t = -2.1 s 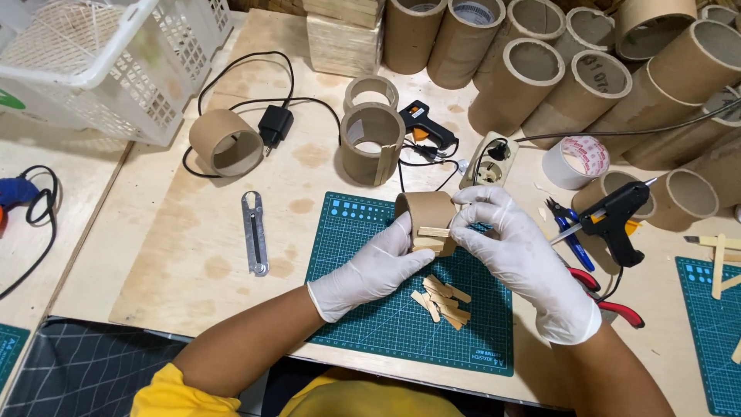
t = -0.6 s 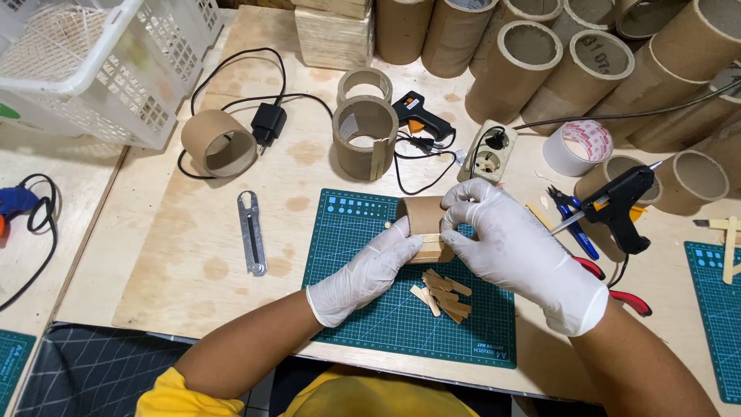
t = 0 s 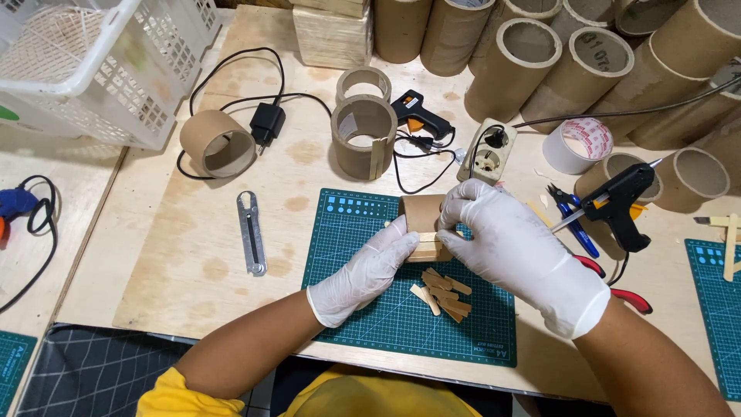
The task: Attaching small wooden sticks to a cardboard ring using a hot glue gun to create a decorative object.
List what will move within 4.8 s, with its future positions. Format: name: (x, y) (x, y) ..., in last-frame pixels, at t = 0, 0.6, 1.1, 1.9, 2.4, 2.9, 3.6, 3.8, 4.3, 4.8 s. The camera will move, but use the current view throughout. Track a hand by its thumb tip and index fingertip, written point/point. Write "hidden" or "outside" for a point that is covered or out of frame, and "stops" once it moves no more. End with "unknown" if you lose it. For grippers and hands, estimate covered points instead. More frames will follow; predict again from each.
cardboard ring with glued sticks: (425, 226) (427, 226) (426, 224) (424, 226) (423, 232) (424, 231) (425, 222) (422, 214) (414, 208) (416, 211)
short wooden stick: (427, 236) (422, 238) (417, 242) hidden hidden hidden (442, 241) (435, 235) (423, 229) (423, 230)
left hand: (435, 231)/(440, 202) (425, 229)/(437, 197) (421, 270)/(439, 206) (425, 269)/(450, 220) (421, 278)/(449, 241) (424, 275)/(451, 225) (428, 258)/(443, 213) (428, 252)/(439, 205) (423, 251)/(430, 203) (425, 252)/(431, 197)
right hand: (444, 234)/(441, 235) (434, 241)/(430, 235) (440, 242)/(433, 241) (452, 255)/(429, 250) (453, 256)/(419, 244) (459, 255)/(444, 251) (468, 243)/(466, 232) (455, 234)/(456, 228) (437, 226)/(438, 218) (438, 225)/(447, 218)

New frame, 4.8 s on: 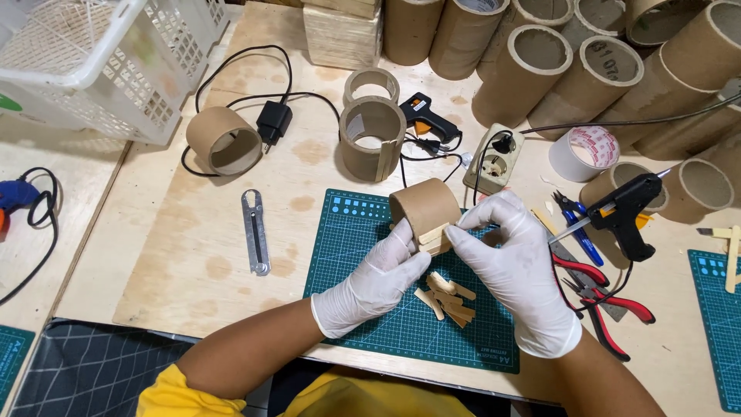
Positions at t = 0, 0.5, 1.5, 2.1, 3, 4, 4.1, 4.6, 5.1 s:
cardboard ring with glued sticks: (426, 215) (427, 216) (435, 226) (436, 225) (438, 227) (437, 230) (436, 231) (437, 229) (422, 224)
short wooden stick: (433, 234) (424, 235) (429, 235) (428, 247) (428, 247) (428, 241) (427, 240) (423, 240) (415, 228)
left hand: (434, 256)/(441, 201) (432, 253)/(445, 206) (433, 242)/(450, 207) (441, 265)/(449, 215) (437, 261)/(455, 224) (429, 248)/(447, 217) (430, 246)/(448, 217) (430, 244)/(450, 223) (420, 231)/(435, 207)
right hand: (449, 230)/(458, 223) (462, 254)/(433, 238) (478, 234)/(491, 197) (438, 241)/(433, 203) (444, 240)/(435, 207) (452, 235)/(437, 203) (443, 236)/(433, 207) (435, 241)/(428, 210) (468, 250)/(455, 229)

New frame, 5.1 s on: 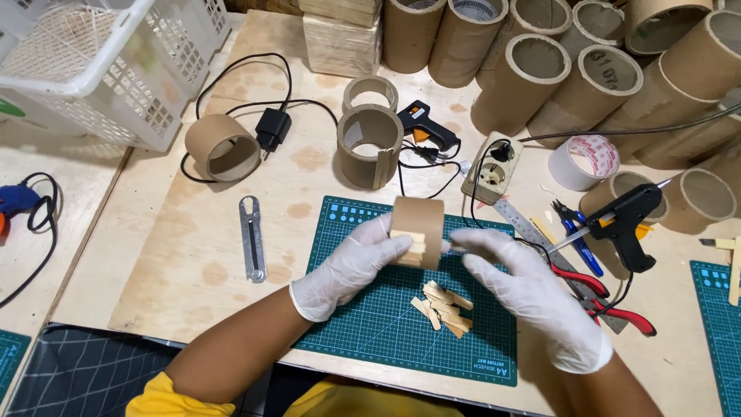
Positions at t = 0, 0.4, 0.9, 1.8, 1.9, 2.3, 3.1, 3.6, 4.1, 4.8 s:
cardboard ring with glued sticks: (417, 232) (409, 224) (404, 219) (366, 218) stops
large black hot glue gun: (624, 219) (624, 219) (624, 219) (622, 218) (622, 216) (652, 231) (539, 284) (543, 275) (526, 277) (525, 279)
short wooden stick: hidden hidden hidden hidden hidden hidden (447, 259) (467, 252) stops
left hand: (414, 239)/(429, 215) (404, 233)/(420, 210) (411, 245)/(421, 224) (384, 257)/(388, 224) (404, 257)/(418, 242) (424, 294)/(435, 291) (443, 246)/(444, 239) (448, 265)/(447, 255) (450, 257)/(454, 244) (451, 262)/(454, 246)
right hand: (462, 259)/(450, 237) (497, 267)/(497, 269) (577, 276)/(572, 277) (606, 242)/(639, 219) (610, 244)/(637, 220) (627, 261)/(658, 236) (536, 299)/(518, 277) (548, 304)/(513, 294) (540, 268)/(509, 265) (545, 271)/(517, 259)

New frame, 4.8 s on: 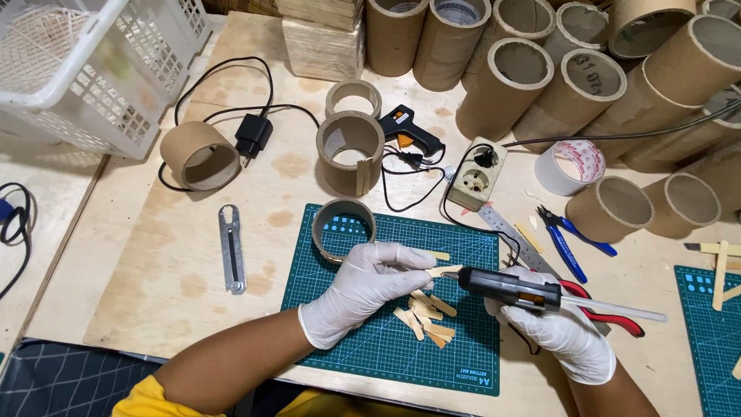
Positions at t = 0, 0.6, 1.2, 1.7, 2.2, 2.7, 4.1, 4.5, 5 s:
large black hot glue gun: (511, 288) (511, 285) (509, 292) (508, 290) (507, 290) (508, 291) (502, 289) (483, 291) (597, 219)
short wooden stick: (443, 271) (443, 267) (442, 272) (441, 270) (442, 270) (443, 270) (438, 259) (435, 251) (356, 194)
left hand: (429, 280)/(433, 263) (429, 279)/(433, 263) (427, 281)/(431, 267) (427, 282)/(429, 265) (428, 281)/(430, 264) (427, 281)/(430, 264) (425, 277)/(428, 263) (420, 268)/(421, 251) (343, 213)/(340, 193)
right hand: (531, 280)/(503, 269) (530, 287)/(508, 270) (496, 307)/(478, 283) (514, 290)/(481, 283) (495, 306)/(484, 280) (503, 307)/(491, 277) (485, 305)/(483, 285) (490, 303)/(487, 274) (603, 268)/(632, 212)

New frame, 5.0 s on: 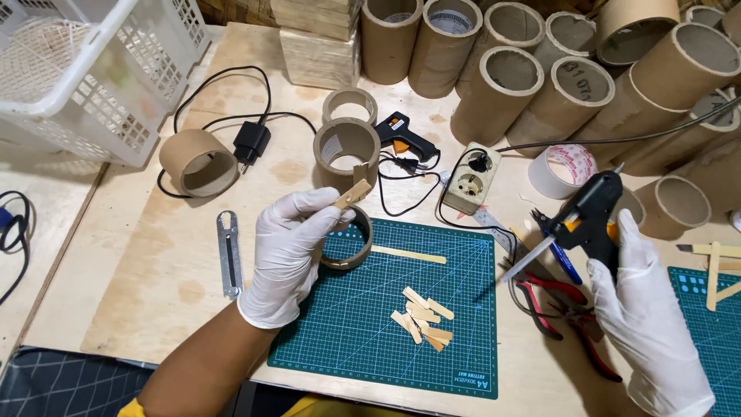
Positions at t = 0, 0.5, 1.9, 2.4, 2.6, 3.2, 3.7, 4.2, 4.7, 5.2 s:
cardboard ring with glued sticks: (345, 239) (345, 239) (345, 239) (345, 239) (339, 229) (409, 254) (419, 265) (411, 262) stops
large black hot glue gun: (588, 217) (585, 215) (569, 219) stops
short wooden stick: hidden hidden hidden hidden hidden (403, 262) (420, 286) (418, 277) stops
short wooden stick: (353, 195) (375, 206) (435, 289) (439, 299) (455, 347) (454, 302) (425, 273) (418, 268) stops
left hand: (340, 212)/(338, 194) (360, 219)/(362, 201) (416, 295)/(422, 276) (365, 269)/(347, 229) (362, 279)/(342, 254) (412, 285)/(426, 242) (422, 304)/(439, 249) (415, 300)/(433, 241) stops
right hand: (595, 265)/(621, 210) (594, 252)/(618, 216) (463, 289)/(463, 288) (457, 283)/(460, 282) (467, 331)/(464, 329) (473, 290)/(469, 283) (448, 266)/(451, 280) (443, 261)/(446, 276) stops

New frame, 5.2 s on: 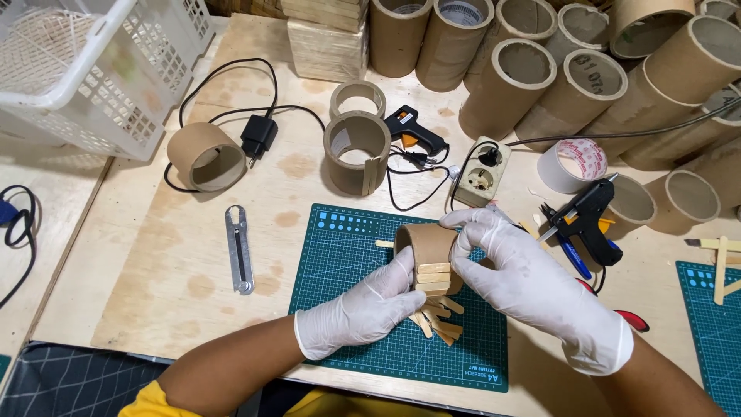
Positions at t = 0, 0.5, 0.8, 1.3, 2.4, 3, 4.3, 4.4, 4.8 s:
cardboard ring with glued sticks: (427, 257) (425, 258) (426, 254) (426, 257) (429, 249) (428, 246) (404, 232) (405, 235) (418, 242)
short wooden stick: (432, 277) (433, 279) (432, 277) (427, 277) (416, 271) hidden (402, 237) (404, 239) (412, 246)
short wooden stick: (433, 268) (430, 270) (427, 268) (422, 268) (417, 264) (417, 264) (398, 228) (399, 231) (409, 237)
left hand: (428, 294)/(444, 238) (426, 276)/(443, 239) (425, 272)/(442, 234) (424, 271)/(443, 234) (428, 280)/(445, 239) (426, 275)/(442, 240) (387, 236)/(413, 206) (392, 239)/(414, 207) (390, 254)/(429, 214)
right hand: (458, 259)/(464, 274) (452, 257)/(452, 262) (449, 256)/(450, 262) (450, 265)/(453, 264) (429, 261)/(462, 193) (427, 263)/(453, 201) (422, 273)/(418, 258) (418, 275)/(415, 259) (438, 289)/(458, 214)

